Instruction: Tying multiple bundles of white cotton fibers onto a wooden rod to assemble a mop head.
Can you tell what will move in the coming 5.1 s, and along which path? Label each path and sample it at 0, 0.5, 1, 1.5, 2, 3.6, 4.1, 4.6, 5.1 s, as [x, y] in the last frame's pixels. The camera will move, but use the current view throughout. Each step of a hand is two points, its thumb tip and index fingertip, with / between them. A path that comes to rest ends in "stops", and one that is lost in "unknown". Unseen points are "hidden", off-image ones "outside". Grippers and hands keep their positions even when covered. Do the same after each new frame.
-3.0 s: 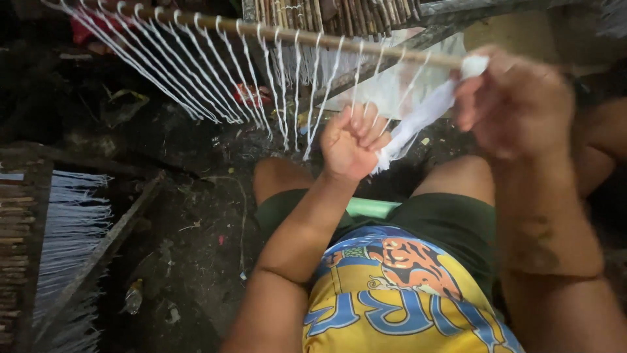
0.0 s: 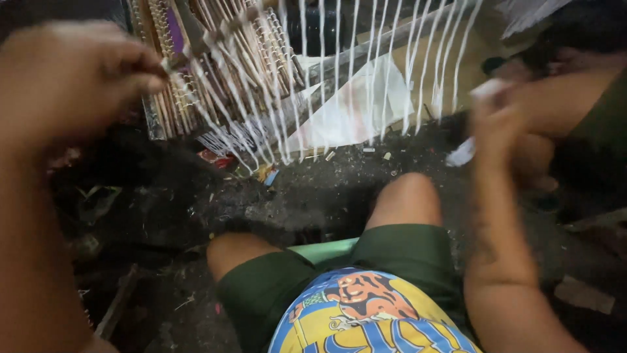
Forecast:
wooden rod fringed with white strings: [257, 11] [277, 16] [292, 20] [304, 23] hidden hidden hidden hidden hidden
bundle of white cotton strings: [472, 132] [359, 202] [368, 172] [373, 177] [371, 184] [373, 180] [370, 182] [370, 179] [368, 184]
right hand: [462, 106]/[463, 101] [380, 169]/[378, 152] [374, 166]/[370, 151] [375, 164]/[370, 150] [377, 165]/[373, 152] [377, 165]/[375, 155] [380, 162]/[378, 152] [379, 163]/[378, 152] [375, 163]/[374, 155]

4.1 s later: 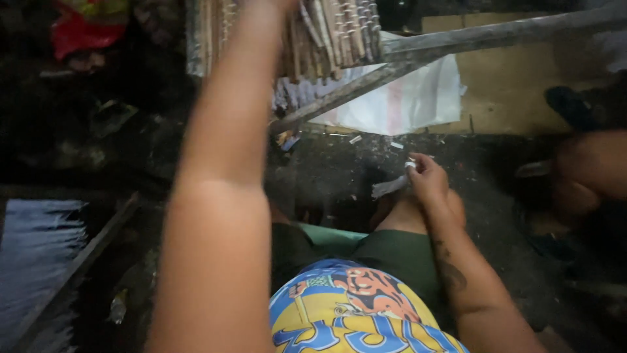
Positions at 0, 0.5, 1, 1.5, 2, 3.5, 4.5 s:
thin pointed wooden rod: hidden hidden hidden hidden [178, 115] [152, 178] [316, 156]
bundle of white cotton strings: [393, 183] [394, 181] [391, 186] [391, 185] [403, 173] [354, 193] [442, 180]
right hand: [410, 167]/[411, 156] [410, 168]/[412, 156] [407, 167]/[407, 157] [411, 168]/[412, 154] [422, 163]/[436, 145] [383, 184]/[401, 164] [472, 184]/[476, 176]

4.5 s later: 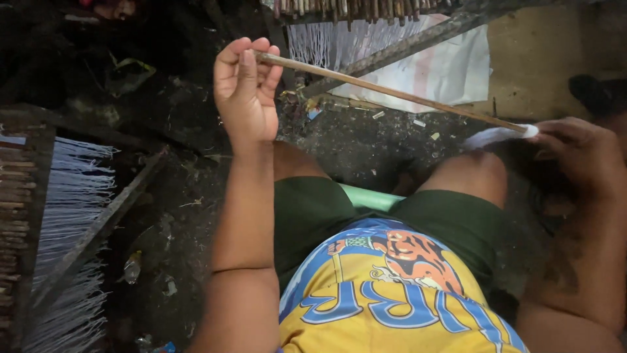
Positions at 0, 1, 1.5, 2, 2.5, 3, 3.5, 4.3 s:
thin pointed wooden rod: [392, 92] [452, 114] [441, 111] [433, 106] [435, 108] [453, 109] [445, 104] [454, 115]
bundle of white cotton strings: [498, 135] [419, 134] [426, 124] [429, 133] [434, 135] [432, 132] [434, 132] [427, 137]
left hand: [248, 55]/[248, 45] [398, 127]/[404, 120] [409, 127]/[414, 121] [419, 126]/[412, 120] [418, 124]/[410, 101] [401, 111]/[407, 109] [409, 113]/[416, 114] [407, 118]/[405, 122]
right hand: [531, 138]/[535, 131] [432, 112]/[433, 103] [427, 117]/[424, 106] [428, 124]/[425, 101] [438, 122]/[432, 106] [452, 110]/[431, 94] [454, 106]/[430, 91] [429, 120]/[434, 112]

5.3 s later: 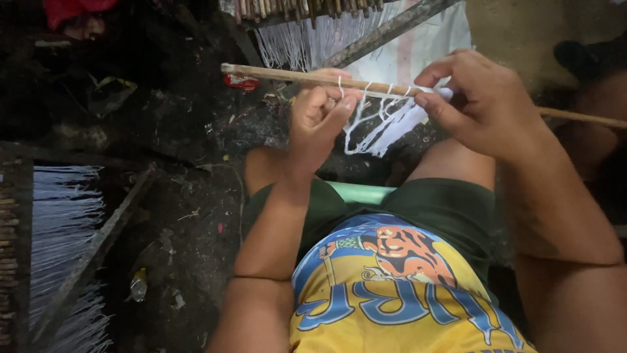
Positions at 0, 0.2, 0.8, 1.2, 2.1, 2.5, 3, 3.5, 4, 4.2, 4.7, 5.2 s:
thin pointed wooden rod: [421, 94] [418, 95] [410, 93] [416, 87] [411, 82] [409, 9] [404, 23] [386, 67] [356, 64] [353, 65] [360, 76] [360, 78]
bundle of white cotton strings: [406, 122] [409, 122] [394, 123] [404, 116] [405, 112] [418, 87] [408, 73] [398, 110] [415, 106] stops
left hand: [348, 100]/[357, 95] [329, 91]/[348, 100] [303, 87]/[301, 95] [287, 85]/[285, 81] [274, 82]/[284, 88] [293, 112]/[300, 125] [353, 104]/[352, 106] [343, 75]/[351, 53] [404, 102]/[405, 86] [404, 103]/[405, 91] [384, 93]/[379, 81] [397, 103]/[401, 98]
right hand: [423, 96]/[423, 86] [419, 99]/[413, 94] [418, 98]/[403, 87] [421, 94]/[418, 86] [409, 80]/[399, 65] [436, 5]/[430, 1] [429, 22]/[408, 17] [432, 77]/[421, 59] [424, 96]/[410, 56] [417, 93]/[402, 57] [420, 97]/[398, 55] [417, 100]/[397, 56]

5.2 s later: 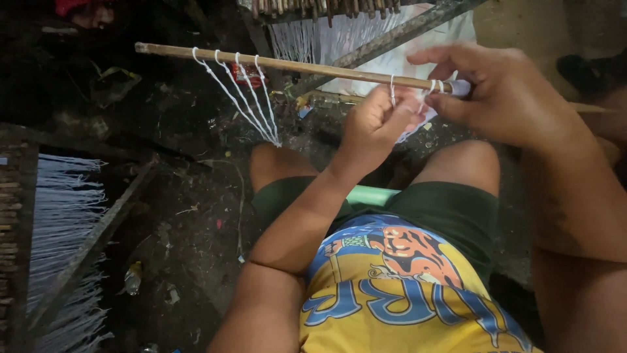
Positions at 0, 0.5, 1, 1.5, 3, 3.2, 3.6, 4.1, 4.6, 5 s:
thin pointed wooden rod: [375, 77] [374, 80] [370, 78] [366, 75] [382, 73] [387, 73] [381, 74] [389, 75] [410, 73] [418, 75]
bundle of white cotton strings: [429, 113] [426, 113] [429, 106] [433, 106] [417, 121] [422, 122] [425, 117] [409, 124] [430, 116] [425, 125]
left hand: [411, 104]/[413, 100] [412, 108]/[420, 104] [421, 112]/[410, 92] [421, 114]/[420, 99] [381, 93]/[389, 90] [363, 84]/[373, 90] [346, 85]/[362, 99] [339, 82]/[336, 90] [300, 72]/[300, 74] [349, 73]/[326, 75]
right hand: [431, 102]/[414, 58] [427, 103]/[411, 60] [440, 108]/[410, 55] [440, 109]/[419, 50] [450, 97]/[406, 73] [457, 99]/[407, 72] [445, 91]/[447, 76] [438, 95]/[411, 73] [460, 90]/[438, 71] [460, 91]/[443, 72]

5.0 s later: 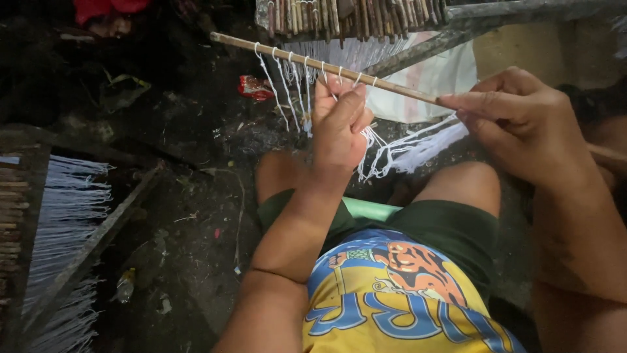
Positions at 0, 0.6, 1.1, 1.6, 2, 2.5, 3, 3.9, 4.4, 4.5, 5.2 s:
thin pointed wooden rod: [426, 97] [416, 97] [429, 70] [430, 58] [411, 95] [392, 82] [377, 91] [373, 87] [375, 87] [371, 87] [368, 88]
bundle of white cotton strings: [432, 144] [419, 141] [439, 129] [457, 122] [435, 130] [453, 131] [457, 134] [454, 137] [446, 140] [444, 140] [448, 133]
left hand: [361, 92]/[339, 93] [347, 89]/[329, 97] [322, 107]/[329, 128] [354, 145]/[352, 149] [393, 94]/[410, 84] [438, 126]/[443, 123] [446, 136]/[447, 129] [447, 143]/[443, 141] [415, 120]/[410, 111] [416, 124]/[400, 96] [419, 117]/[425, 122]
right hand: [466, 114]/[450, 96] [455, 112]/[440, 94] [483, 84]/[473, 66] [492, 70]/[473, 54] [464, 111]/[448, 97] [488, 114]/[469, 90] [464, 133]/[458, 90] [461, 128]/[456, 86] [466, 128]/[461, 81] [467, 130]/[458, 81] [472, 121]/[458, 88]

